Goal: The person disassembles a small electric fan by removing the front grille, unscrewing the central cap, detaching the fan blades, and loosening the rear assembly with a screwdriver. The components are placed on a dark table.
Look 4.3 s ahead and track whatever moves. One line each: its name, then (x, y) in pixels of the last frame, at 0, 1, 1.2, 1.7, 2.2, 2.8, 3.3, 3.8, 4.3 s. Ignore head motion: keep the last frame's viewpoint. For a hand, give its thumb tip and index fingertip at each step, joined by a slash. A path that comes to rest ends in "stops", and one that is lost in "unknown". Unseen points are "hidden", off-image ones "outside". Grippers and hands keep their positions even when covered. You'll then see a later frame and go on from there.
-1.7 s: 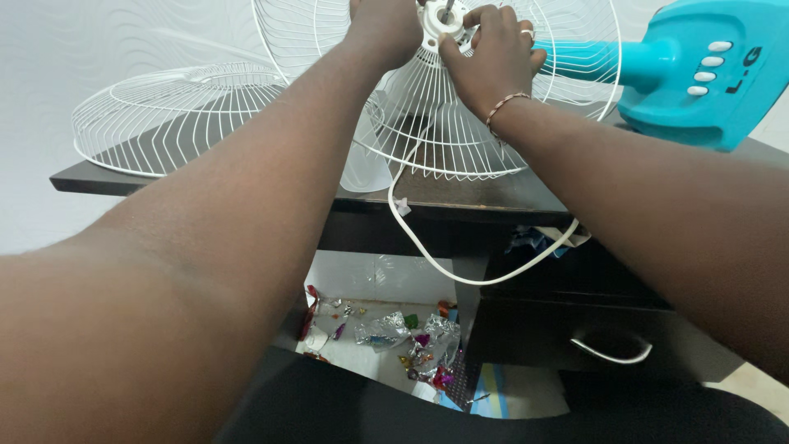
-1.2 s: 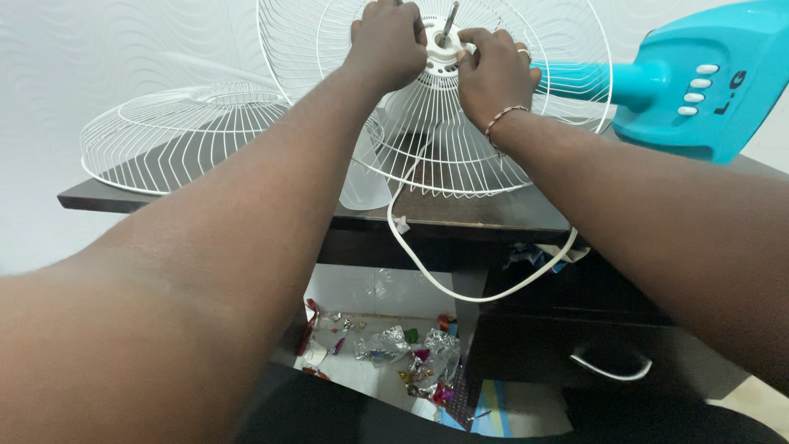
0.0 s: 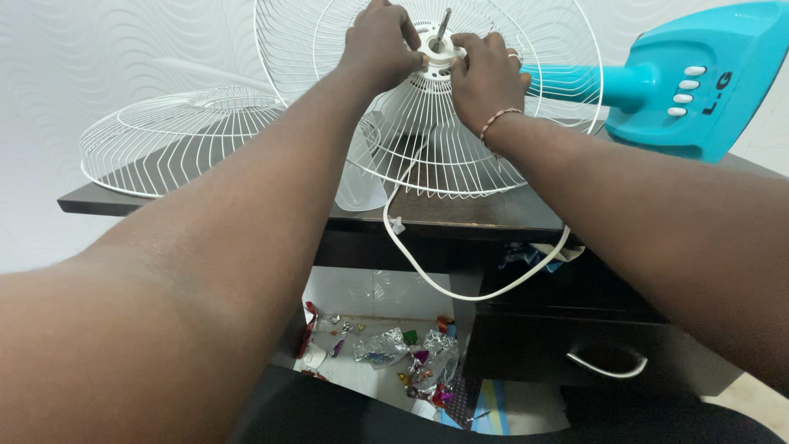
left hand: (421, 66)/(408, 50) (426, 70)/(423, 27) (432, 71)/(416, 32) (443, 66)/(410, 45) (420, 61)/(409, 57) (414, 59)/(415, 20) (410, 59)/(410, 51) (416, 53)/(415, 37) (415, 53)/(415, 49)
right hand: (456, 64)/(455, 46) (441, 79)/(466, 32) (448, 79)/(476, 23) (443, 81)/(455, 61) (449, 81)/(459, 54) (450, 78)/(465, 39) (440, 84)/(462, 49) (443, 85)/(456, 53) (446, 84)/(467, 57)

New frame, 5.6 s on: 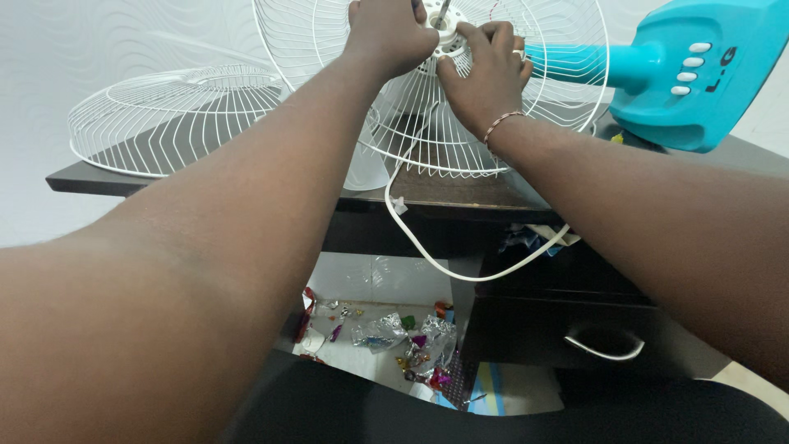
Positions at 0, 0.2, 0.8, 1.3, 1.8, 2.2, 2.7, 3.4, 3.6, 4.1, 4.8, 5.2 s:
white plastic ring nut: (440, 26) (442, 26) (440, 29) (444, 27) (444, 30) (446, 30) (444, 30) (443, 32) (447, 35) (446, 36) (483, 29) (592, 64)
left hand: (425, 35)/(417, 26) (430, 46)/(420, 12) (434, 49)/(413, 22) (450, 45)/(427, 22) (448, 43)/(432, 35) (449, 52)/(441, 30) (445, 53)/(437, 33) (437, 54)/(421, 28) (440, 63)/(428, 26) (431, 65)/(430, 27) (424, 76)/(429, 20) (420, 76)/(425, 21)
right hand: (445, 68)/(462, 30) (442, 69)/(474, 13) (446, 66)/(460, 28) (448, 66)/(466, 32) (449, 63)/(465, 31) (449, 59)/(458, 27) (446, 60)/(462, 24) (453, 42)/(465, 29) (461, 34)/(468, 22) (458, 35)/(466, 26) (490, 33)/(500, 18) (598, 85)/(610, 67)

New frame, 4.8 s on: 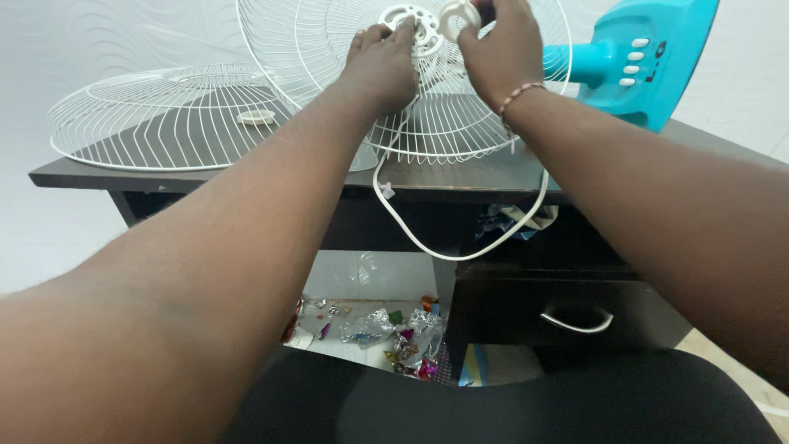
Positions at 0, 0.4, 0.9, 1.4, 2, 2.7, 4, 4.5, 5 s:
white plastic ring nut: (459, 21) (569, 51) (583, 102) (565, 126) (552, 148) stops
white wire rear grille with perforated hub: (409, 43) (407, 38) (406, 33) (405, 36) (406, 40) (414, 41) (423, 40) (432, 39) (439, 39)
left hand: (404, 69)/(406, 14) (400, 69)/(403, 16) (400, 70)/(402, 16) (362, 43)/outside (273, 57)/(226, 18) (261, 39)/(236, 26) (440, 23)/(436, 16) (444, 15)/(448, 17) (438, 24)/(444, 24)
right hand: (466, 27)/(475, 12) (570, 75)/(580, 57) (577, 117)/(565, 111) (564, 129)/(557, 120) (545, 122)/(561, 99) (553, 105)/(554, 96) (557, 101)/(576, 92) (572, 104)/(566, 95) (584, 96)/(582, 82)

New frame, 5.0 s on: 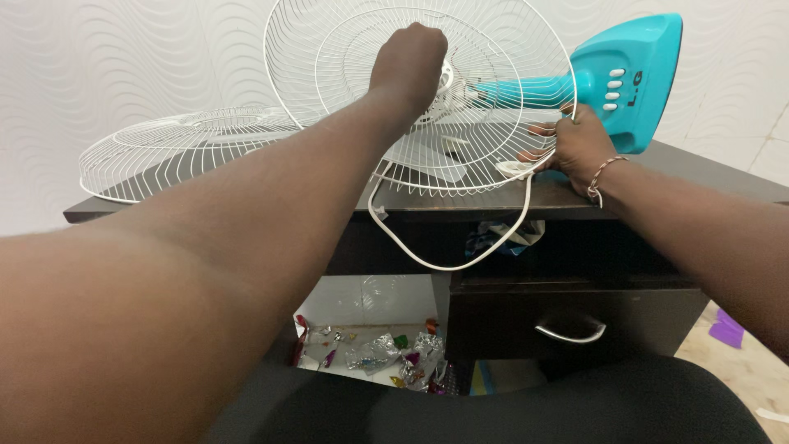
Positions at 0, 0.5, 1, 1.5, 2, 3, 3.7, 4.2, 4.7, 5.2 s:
white wire rear grille with perforated hub: (423, 79) (424, 80) (420, 81) (413, 93) (415, 95) (417, 96) (394, 90) (265, 89) (221, 110) (220, 112)
left hand: (421, 67)/(426, 66) (421, 63)/(427, 66) (421, 63)/(421, 63) (412, 81)/(415, 84) (421, 86)/(414, 91) (294, 10)/outside (222, 82)/(234, 96) (151, 94)/(171, 117) (146, 101)/(123, 131) (137, 91)/(148, 141)
right hand: (557, 122)/(555, 109) (565, 119)/(562, 98) (565, 120)/(559, 100) (559, 123)/(547, 108) (560, 123)/(551, 107) (563, 122)/(553, 113) (604, 88)/(555, 114) (607, 93)/(554, 121) (603, 93)/(551, 122) (594, 92)/(549, 121)

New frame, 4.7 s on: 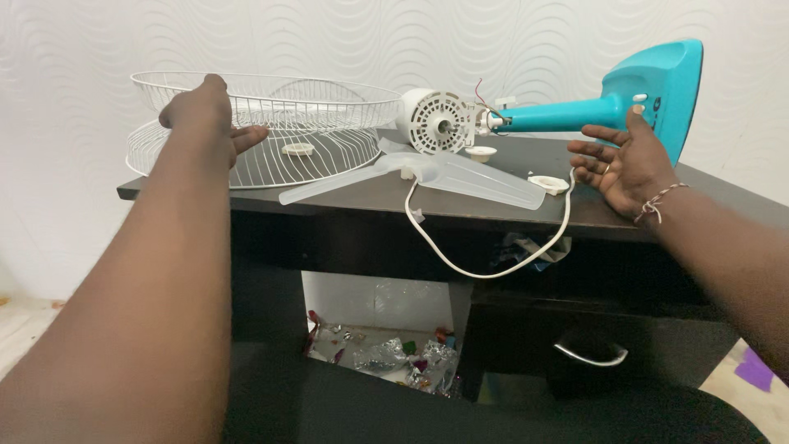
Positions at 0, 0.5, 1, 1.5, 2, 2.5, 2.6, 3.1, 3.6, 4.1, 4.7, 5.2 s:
left hand: (209, 90)/(183, 117) (203, 80)/(206, 127) (338, 83)/(329, 96) (448, 133)/(429, 110) (433, 139)/(428, 124) stops
right hand: (643, 108)/(587, 133) (634, 106)/(584, 132) (617, 110)/(578, 137) (589, 152)/(590, 155) (583, 163)/(587, 166) (585, 163)/(588, 166) (585, 163)/(590, 167) (582, 163)/(590, 169) (580, 161)/(585, 167) (580, 162)/(587, 166) stops

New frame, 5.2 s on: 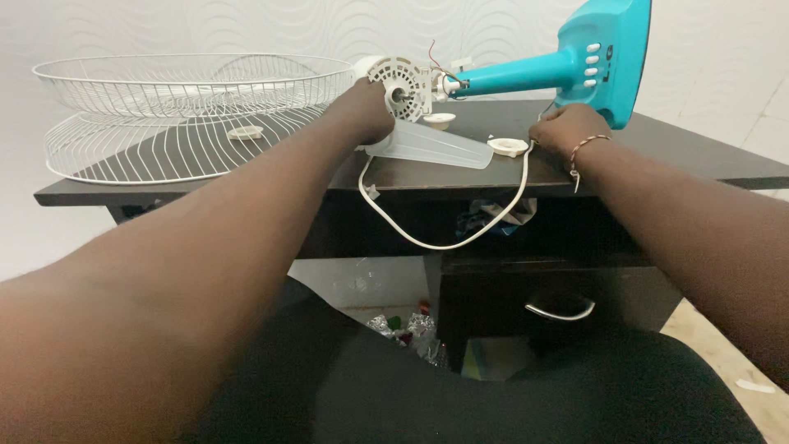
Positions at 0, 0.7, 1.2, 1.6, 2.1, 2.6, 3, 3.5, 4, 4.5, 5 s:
turquoise fan body with white motor: (540, 72) (540, 72) (540, 72) (540, 72) (543, 77) (537, 75) (556, 68) (552, 73) (569, 74) (564, 74) (562, 74)
yellow screwdriver: (536, 141) (536, 141) (538, 137) (539, 135) (541, 132) (538, 126) (534, 124) (527, 125) (535, 124) (545, 115) (530, 74)
left hand: (380, 115)/(377, 98) (385, 99)/(370, 83) (392, 96)/(377, 55) (396, 118)/(398, 46) (391, 115)/(381, 64) (403, 115)/(403, 57) (423, 85)/(413, 40) (417, 72)/(399, 43) (427, 77)/(418, 70) (425, 81)/(414, 76) (423, 82)/(411, 74)
right hand: (535, 133)/(540, 133) (532, 135)/(540, 137) (532, 133)/(540, 137) (529, 140)/(540, 137) (555, 121)/(563, 135) (558, 115)/(563, 135) (555, 118)/(561, 125) (551, 111)/(558, 134) (566, 144)/(570, 132) (575, 96)/(577, 120) (551, 66)/(549, 78)

